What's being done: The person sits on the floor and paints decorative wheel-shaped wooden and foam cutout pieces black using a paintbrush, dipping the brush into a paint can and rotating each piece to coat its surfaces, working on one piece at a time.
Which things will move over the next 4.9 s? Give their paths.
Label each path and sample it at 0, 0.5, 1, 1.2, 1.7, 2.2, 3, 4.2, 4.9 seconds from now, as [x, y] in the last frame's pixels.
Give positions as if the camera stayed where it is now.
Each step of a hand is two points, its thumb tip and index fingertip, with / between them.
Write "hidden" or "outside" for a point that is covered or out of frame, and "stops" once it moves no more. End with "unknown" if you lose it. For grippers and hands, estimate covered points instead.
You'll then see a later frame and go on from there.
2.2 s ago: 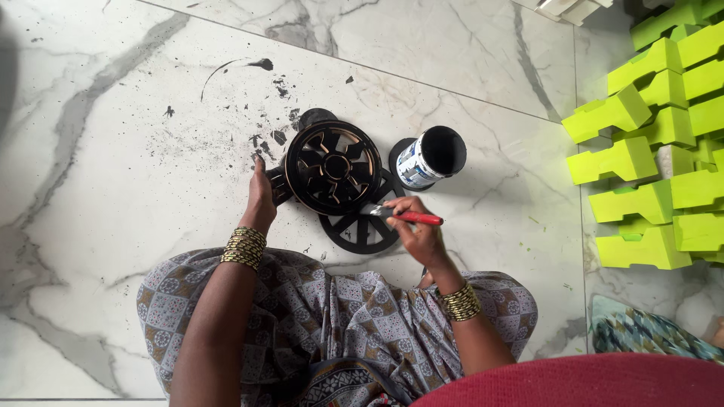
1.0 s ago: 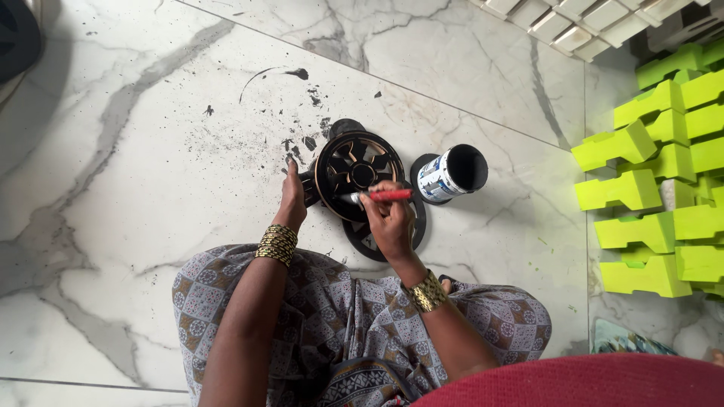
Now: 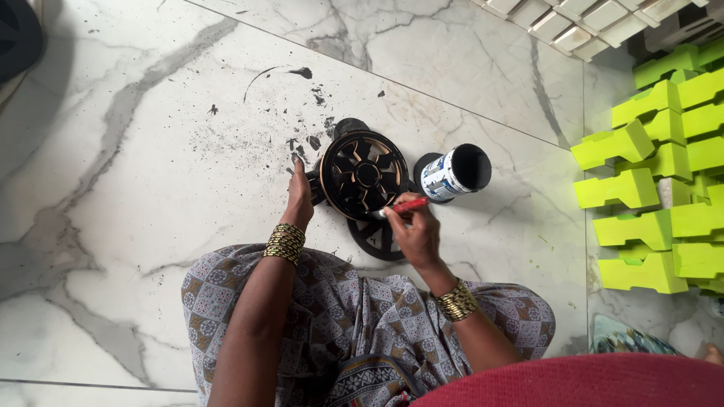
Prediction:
red-handled paintbrush: [398, 209] [362, 187] [390, 213] [370, 201] [378, 212] [361, 199] [453, 191] [422, 144] [433, 169]
right hand: [387, 209]/[398, 201] [348, 190]/[360, 183] [375, 215]/[388, 206] [355, 200]/[365, 193] [367, 213]/[378, 206] [347, 199]/[358, 192] [433, 188]/[445, 181] [406, 142]/[422, 138] [418, 168]/[433, 163]

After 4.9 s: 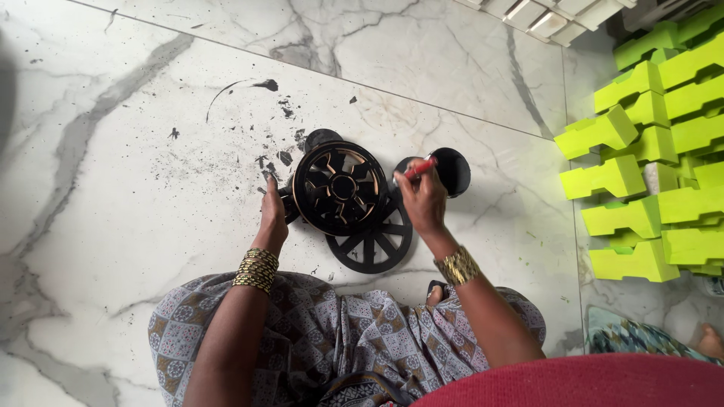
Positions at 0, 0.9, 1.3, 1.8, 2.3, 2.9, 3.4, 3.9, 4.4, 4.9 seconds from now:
red-handled paintbrush: [412, 173] [402, 196] [494, 164] [449, 174] [506, 188] [488, 196] [435, 199] [419, 207] [405, 146] [421, 165]
black and tan patterned cutout wheel: [340, 188] [342, 183] [342, 184] [325, 192] [329, 189] [342, 182] stops
left hand: [267, 175]/[286, 186] [270, 169]/[290, 180] [272, 166]/[295, 177] [250, 183]/[275, 194] [257, 179]/[282, 188] [271, 162]/[292, 175] [273, 167]/[293, 177] stops
right hand: [397, 173]/[411, 167] [387, 199]/[402, 187] [480, 161]/[500, 156] [435, 173]/[445, 168] [515, 184]/[523, 191] [486, 194]/[507, 195] [424, 197]/[444, 189] [404, 205]/[424, 196] [390, 146]/[407, 139] [405, 166]/[421, 156]

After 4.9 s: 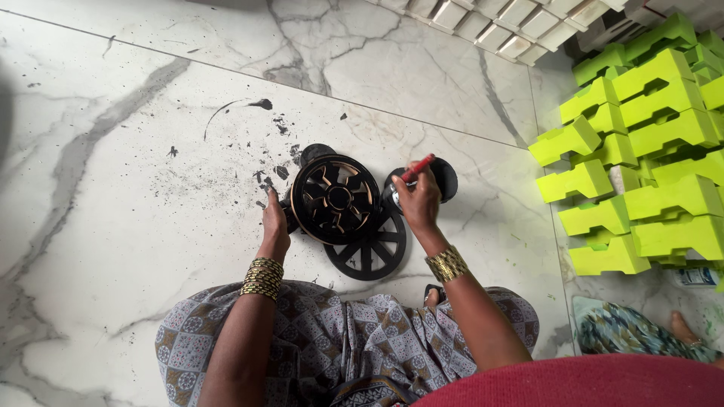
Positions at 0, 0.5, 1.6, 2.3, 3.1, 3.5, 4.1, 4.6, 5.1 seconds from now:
red-handled paintbrush: [409, 175] [403, 183] [400, 182] [393, 161] [367, 147] [401, 195] [402, 215] [376, 228] [378, 236]
right hand: [395, 178]/[409, 168] [389, 186]/[402, 178] [390, 185]/[399, 178] [381, 168]/[388, 162] [354, 153]/[361, 148] [387, 200]/[398, 198] [392, 216]/[398, 212] [364, 234]/[372, 228] [366, 244]/[373, 238]

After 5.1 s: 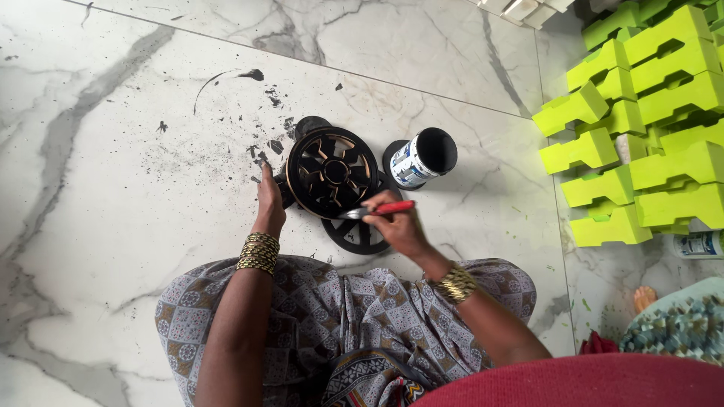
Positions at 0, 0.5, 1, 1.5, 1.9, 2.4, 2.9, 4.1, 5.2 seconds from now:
red-handled paintbrush: [377, 210] [413, 191] [339, 194] [370, 202] [327, 147] [387, 204] [389, 139] [386, 134] [400, 211]
left hand: [262, 157]/[284, 171] [268, 161]/[271, 157] [263, 158]/[276, 168] [265, 157]/[283, 169] [263, 158]/[289, 169] [263, 159]/[282, 168] [265, 158]/[289, 172] [262, 160]/[286, 173] [242, 156]/[286, 162]
right hand: [364, 218]/[371, 212] [401, 198]/[409, 191] [327, 201]/[335, 192] [358, 212]/[365, 203] [313, 151]/[323, 142] [380, 214]/[386, 206] [379, 143]/[384, 138] [376, 137]/[383, 131] [391, 221]/[399, 217]

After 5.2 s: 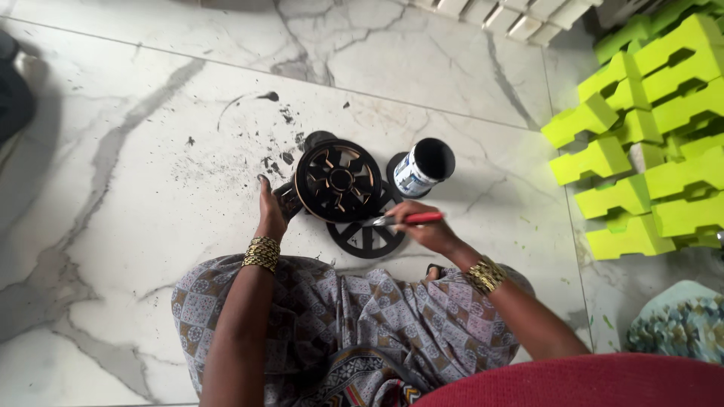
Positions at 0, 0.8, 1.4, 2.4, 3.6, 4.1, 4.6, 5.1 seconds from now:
red-handled paintbrush: [404, 219] [476, 181] [611, 165] [397, 160] [458, 174] [485, 210] [438, 159] [362, 189]
left hand: [260, 170]/[301, 176] [222, 137]/[267, 136] [243, 114]/[289, 113] [291, 190]/[293, 199] [299, 188]/[295, 178] [311, 195]/[311, 188] [322, 202]/[318, 182] [322, 208]/[319, 187]
right hand: [395, 228]/[402, 224] [488, 187]/[505, 182] [629, 175]/[658, 158] [391, 163]/[397, 158] [449, 171]/[453, 169] [499, 211]/[496, 212] [441, 160]/[451, 156] [356, 189]/[359, 190]

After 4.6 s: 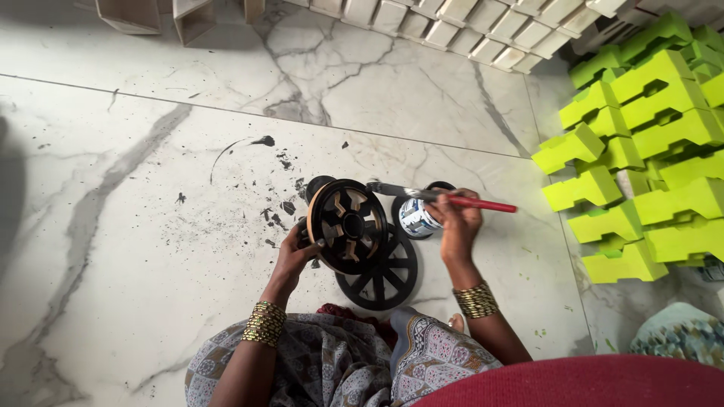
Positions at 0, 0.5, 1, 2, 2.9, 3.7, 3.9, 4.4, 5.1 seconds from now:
red-handled paintbrush: [441, 198] [370, 238] [375, 227] [398, 216] [371, 248] [393, 209] [387, 230] [376, 214] [377, 256]
left hand: [321, 243]/[315, 221] [321, 250]/[316, 226] [321, 252]/[317, 226] [322, 249]/[319, 225] [323, 251]/[319, 227] [325, 255]/[320, 226] [315, 245]/[319, 225] [320, 246]/[319, 224] [305, 233]/[317, 226]
right hand: [445, 199]/[454, 194] [364, 237]/[368, 239] [367, 231]/[374, 232] [383, 219]/[387, 220] [366, 253]/[370, 253] [382, 209]/[397, 200] [371, 232]/[384, 221] [360, 215]/[374, 206] [367, 265]/[376, 250]

